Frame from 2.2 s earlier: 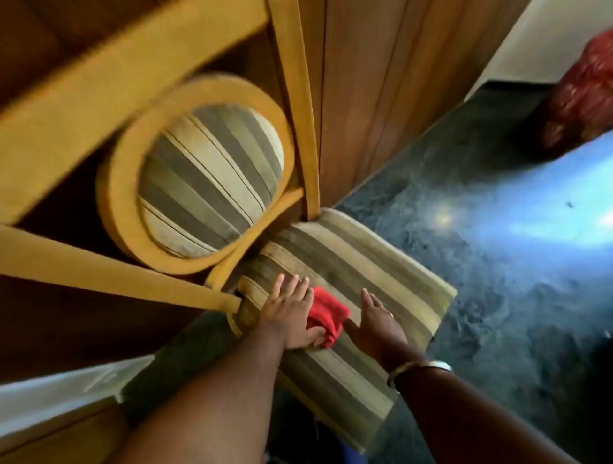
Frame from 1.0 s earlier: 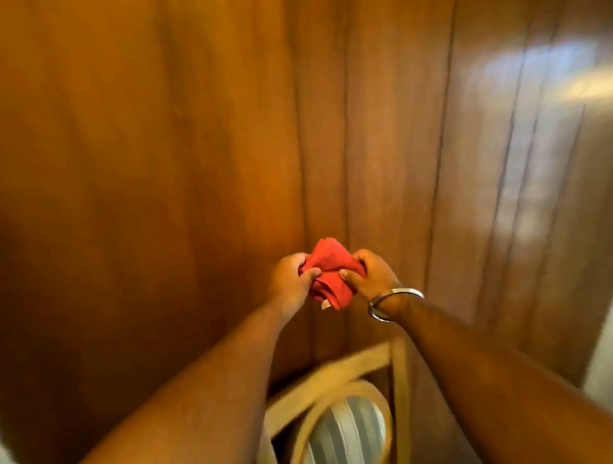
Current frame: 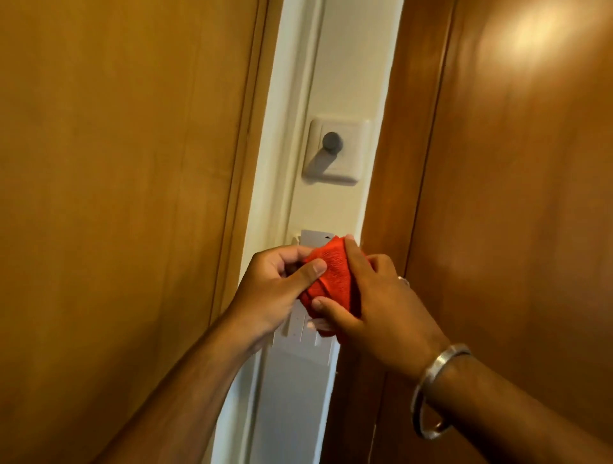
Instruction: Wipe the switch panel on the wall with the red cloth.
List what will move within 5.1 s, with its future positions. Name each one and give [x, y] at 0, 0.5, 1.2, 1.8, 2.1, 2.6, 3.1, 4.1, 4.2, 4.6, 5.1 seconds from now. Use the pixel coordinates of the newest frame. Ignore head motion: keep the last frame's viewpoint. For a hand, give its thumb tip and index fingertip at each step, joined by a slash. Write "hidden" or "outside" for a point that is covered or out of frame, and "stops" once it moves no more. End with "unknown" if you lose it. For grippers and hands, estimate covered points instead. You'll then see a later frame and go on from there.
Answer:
red cloth: [331, 282] [329, 296] [318, 304] [316, 287] [307, 282] [296, 283] [309, 289] [338, 277] [335, 297] [336, 287] [343, 296]
left hand: [326, 261]/[330, 253] [316, 286]/[291, 233] [311, 285]/[288, 234] [313, 283]/[290, 234] [314, 283]/[292, 234] [311, 279]/[291, 234] [313, 284]/[291, 235] stops
right hand: [312, 305]/[344, 231] [338, 317]/[328, 267] [342, 346]/[319, 284] [325, 313]/[304, 265] [316, 309]/[301, 264] [304, 307]/[294, 265] [322, 310]/[300, 268] [352, 321]/[330, 262] [352, 326]/[325, 270] [349, 319]/[331, 264] [354, 330]/[337, 276]

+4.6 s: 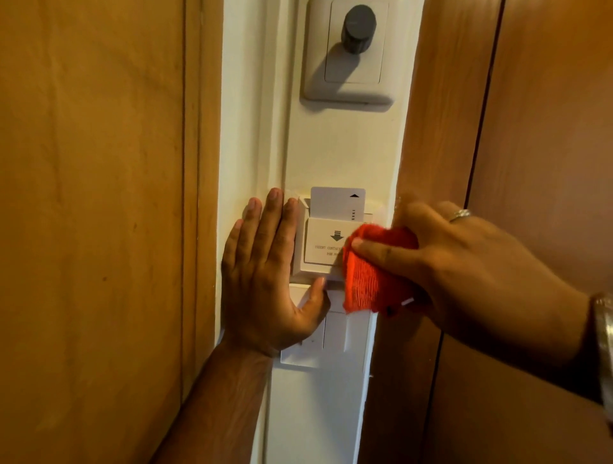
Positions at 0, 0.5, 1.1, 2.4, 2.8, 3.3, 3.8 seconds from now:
red cloth: [376, 269] [385, 280] [382, 302] [343, 264] [347, 284] [340, 276] [343, 274]
left hand: [326, 268]/[284, 199] [323, 269]/[285, 198] [323, 270]/[286, 198] [327, 279]/[291, 223] stops
right hand: [403, 312]/[364, 236] [408, 326]/[373, 252] [413, 327]/[364, 266] [368, 285]/[325, 234] [357, 293]/[315, 244] [350, 286]/[307, 233] [355, 286]/[317, 236]

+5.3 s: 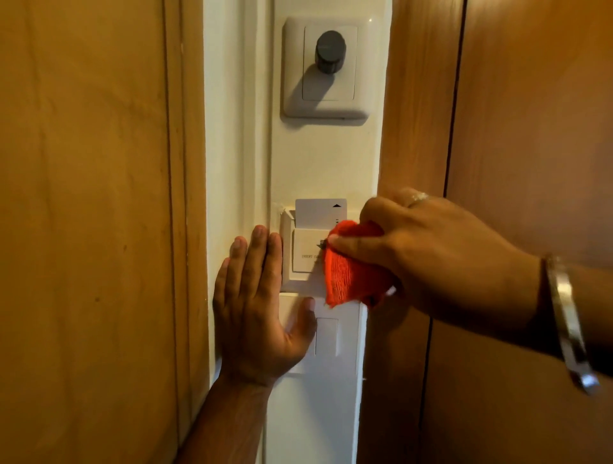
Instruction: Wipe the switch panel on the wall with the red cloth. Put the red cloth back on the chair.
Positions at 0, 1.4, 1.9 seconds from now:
red cloth: [355, 265] outside outside
left hand: [314, 289]/[272, 233] outside outside
right hand: [383, 310]/[330, 241] outside unknown

